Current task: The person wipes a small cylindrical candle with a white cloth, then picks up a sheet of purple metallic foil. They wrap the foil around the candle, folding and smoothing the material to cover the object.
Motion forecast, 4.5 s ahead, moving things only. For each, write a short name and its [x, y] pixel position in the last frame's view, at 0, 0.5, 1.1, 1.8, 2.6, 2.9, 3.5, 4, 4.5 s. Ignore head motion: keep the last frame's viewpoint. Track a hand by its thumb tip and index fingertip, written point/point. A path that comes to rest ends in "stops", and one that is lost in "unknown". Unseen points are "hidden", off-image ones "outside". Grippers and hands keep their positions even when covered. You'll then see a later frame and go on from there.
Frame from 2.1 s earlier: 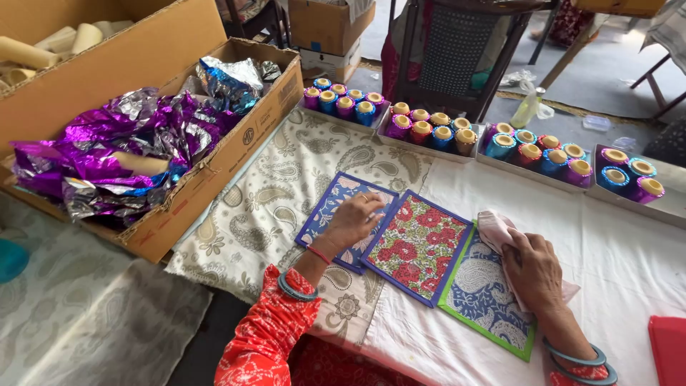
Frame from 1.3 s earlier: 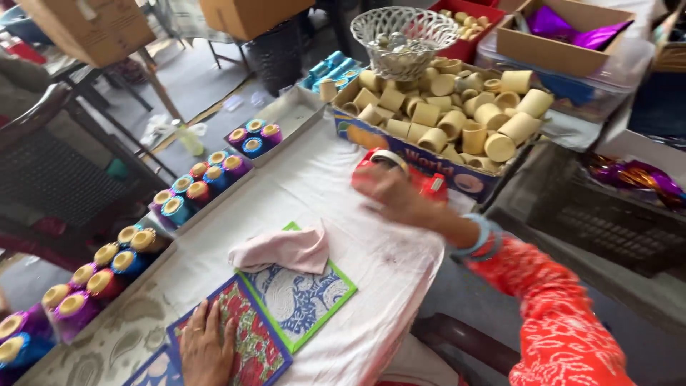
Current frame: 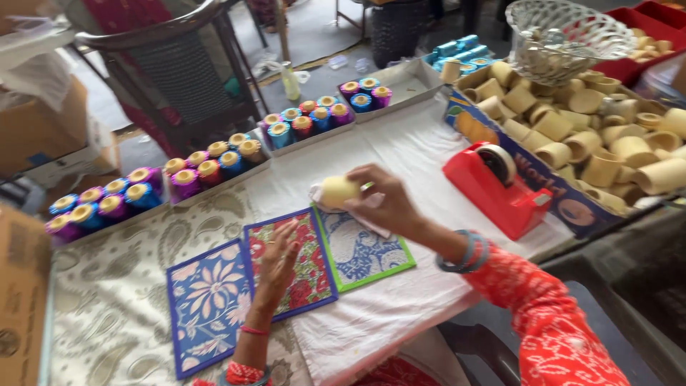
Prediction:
small cream cylindrical candle: [339, 192] [265, 237] [281, 246] [288, 257] [281, 246] [272, 244] [284, 249] [290, 245] [292, 243]
pinkish-white cloth: [359, 214] [374, 202] [340, 230] [333, 248] [338, 260] [335, 235] [333, 259] [333, 255] [334, 254]
left hand: [295, 242]/[295, 223] [280, 241]/[268, 228] [298, 244]/[287, 226] [270, 244]/[294, 249] [275, 242]/[286, 239] [250, 237]/[280, 252] [282, 242]/[289, 237] [287, 241]/[294, 233] [289, 242]/[291, 227]
right hand: [348, 202]/[348, 179] [312, 212]/[313, 180] [299, 247]/[296, 228] [292, 276]/[298, 258] [301, 253]/[299, 239] [312, 223]/[311, 213] [311, 246]/[298, 230] [310, 242]/[302, 224] [312, 240]/[304, 223]

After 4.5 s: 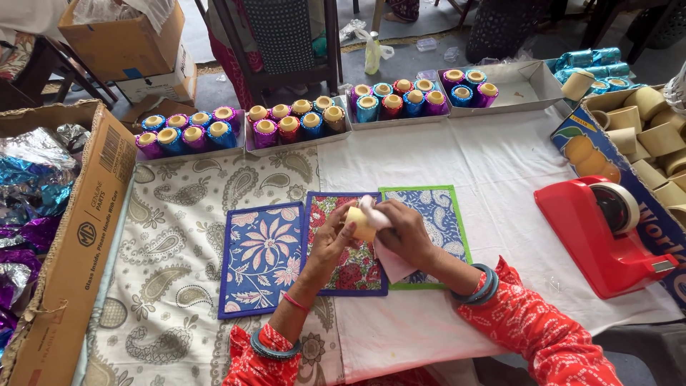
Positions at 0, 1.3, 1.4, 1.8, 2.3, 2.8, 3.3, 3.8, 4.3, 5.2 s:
small cream cylindrical candle: [360, 224] [360, 228] [365, 224] [363, 224] [364, 228] [364, 226] [359, 229] [345, 226] [346, 225] [346, 220]
pinkish-white cloth: [387, 244] [388, 246] [390, 248] [390, 248] [392, 248] [391, 249] [389, 246] [378, 240] [381, 251] [390, 259]
left hand: [352, 221]/[356, 205] [353, 222]/[358, 213] [356, 229]/[358, 206] [360, 230]/[358, 208] [366, 239]/[362, 209] [367, 239]/[363, 208] [365, 232]/[361, 210] [327, 211]/[345, 222] [325, 211]/[346, 221] [349, 223]/[344, 205]
right hand: [377, 226]/[375, 207] [379, 227]/[372, 208] [384, 223]/[374, 206] [383, 224]/[374, 207] [382, 224]/[373, 208] [382, 224]/[373, 208] [377, 226]/[371, 212] [364, 231]/[366, 211] [369, 238]/[361, 227] [370, 235]/[359, 213]

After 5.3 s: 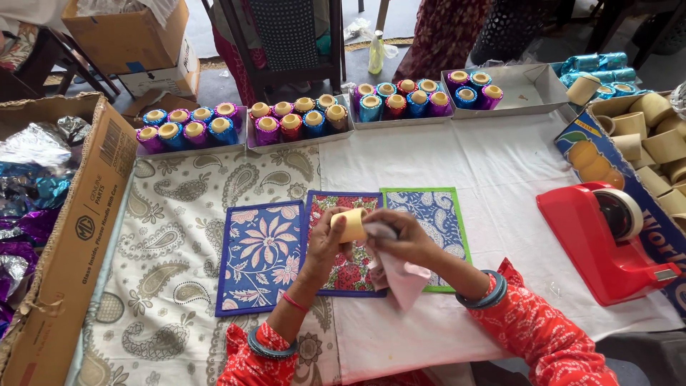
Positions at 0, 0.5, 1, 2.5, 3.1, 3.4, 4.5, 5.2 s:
small cream cylindrical candle: [348, 225] [349, 227] [368, 237] [366, 225] [366, 228] [358, 232] stops
pinkish-white cloth: [399, 266] [394, 279] [398, 257] [397, 262] [399, 265] [394, 273] stops
left hand: [343, 218]/[351, 212] [338, 214]/[345, 219] [363, 232]/[370, 231] [360, 231]/[361, 233] [363, 232]/[365, 229] [362, 232]/[363, 227] [364, 235]/[367, 232] [368, 237]/[367, 236]
right hand: [369, 242]/[362, 225] [361, 243]/[361, 232] [386, 207]/[387, 208] [369, 240]/[362, 211] [366, 246]/[360, 210] stops

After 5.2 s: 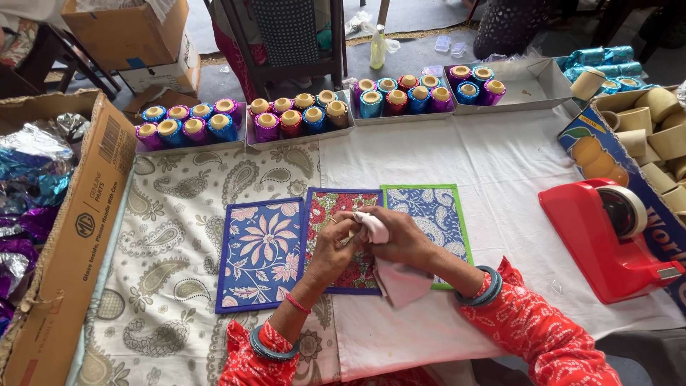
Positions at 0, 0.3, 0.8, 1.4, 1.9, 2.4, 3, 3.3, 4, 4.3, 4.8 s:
small cream cylindrical candle: [360, 231] [365, 226] [357, 223] [342, 218] [347, 217] [346, 218] [351, 236] [354, 227] [352, 233] [357, 224] [357, 222]
pinkish-white cloth: [396, 269] [395, 266] [392, 258] [385, 261] [386, 266] [390, 261] [392, 271] [390, 269] [386, 279] [389, 272] [389, 270]
left hand: [367, 234]/[366, 233] [361, 231]/[362, 230] [340, 214]/[347, 217] [326, 213]/[337, 210] [325, 213]/[333, 211] [323, 211]/[330, 210] [343, 216]/[346, 214] [349, 218]/[349, 207] [335, 215]/[351, 224] [358, 224]/[351, 213] [361, 224]/[352, 208]
right hand: [363, 247]/[358, 210] [358, 242]/[361, 213] [366, 227]/[374, 200] [363, 245]/[349, 226] [360, 249]/[353, 238] [373, 235]/[368, 215] [361, 235]/[364, 233] [367, 230]/[365, 222] [355, 251]/[361, 233] [364, 230]/[364, 222] [369, 224]/[368, 220]

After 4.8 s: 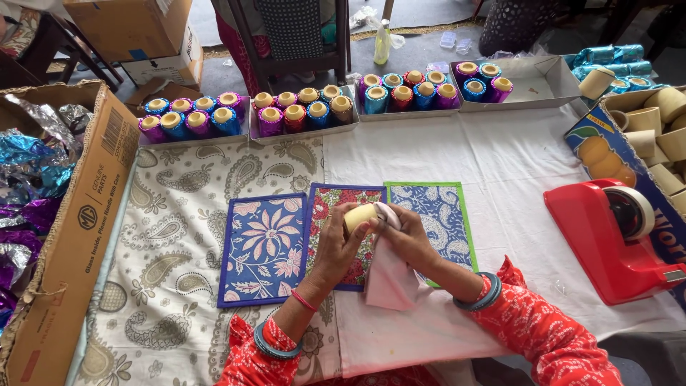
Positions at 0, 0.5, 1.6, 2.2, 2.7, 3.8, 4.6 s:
small cream cylindrical candle: [360, 220] [359, 222] [354, 229] [356, 224] [355, 225] [356, 226] [353, 235]
left hand: [364, 222]/[355, 205] [360, 219]/[356, 210] [341, 211]/[351, 224] [349, 211]/[356, 217] [353, 212]/[357, 215] [359, 217]/[355, 218] [346, 212]/[354, 224]
right hand: [372, 222]/[370, 217] [370, 225]/[370, 220] [357, 249]/[367, 235] [364, 236]/[368, 226] [364, 236]/[371, 227] [364, 233]/[368, 226] [354, 255]/[366, 241]

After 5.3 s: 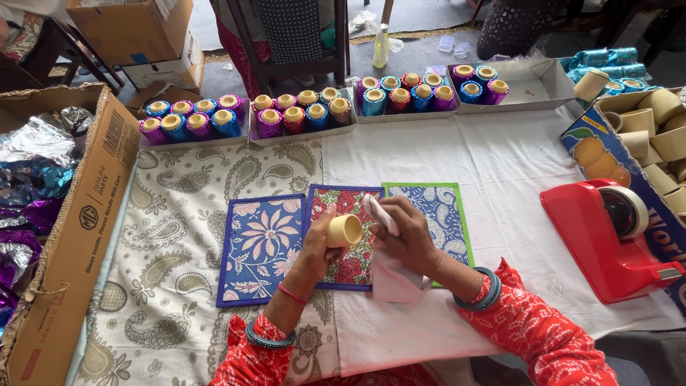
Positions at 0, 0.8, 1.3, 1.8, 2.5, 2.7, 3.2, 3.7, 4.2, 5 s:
small cream cylindrical candle: [344, 231] [358, 237] [344, 234] [348, 227] [342, 231] [341, 229] [346, 226] [340, 223] [345, 232] [371, 199]
pinkish-white cloth: [393, 266] [397, 275] [395, 285] [389, 288] [391, 289] [392, 285] [394, 287] [403, 280] [419, 289] [419, 289]
left hand: [330, 205]/[346, 224] [353, 219]/[353, 221] [328, 207]/[346, 223] [343, 212]/[348, 216] [329, 204]/[344, 220] [328, 206]/[339, 221] [342, 209]/[340, 207] [327, 205]/[335, 208] [322, 206]/[344, 214] [339, 210]/[343, 213]
right hand: [371, 228]/[375, 209] [370, 233]/[374, 229] [355, 254]/[357, 236] [356, 245]/[363, 238] [359, 254]/[350, 238] [362, 246]/[354, 227] [365, 242]/[357, 225] [379, 248]/[372, 243] [347, 264]/[345, 213] [378, 215]/[381, 174]

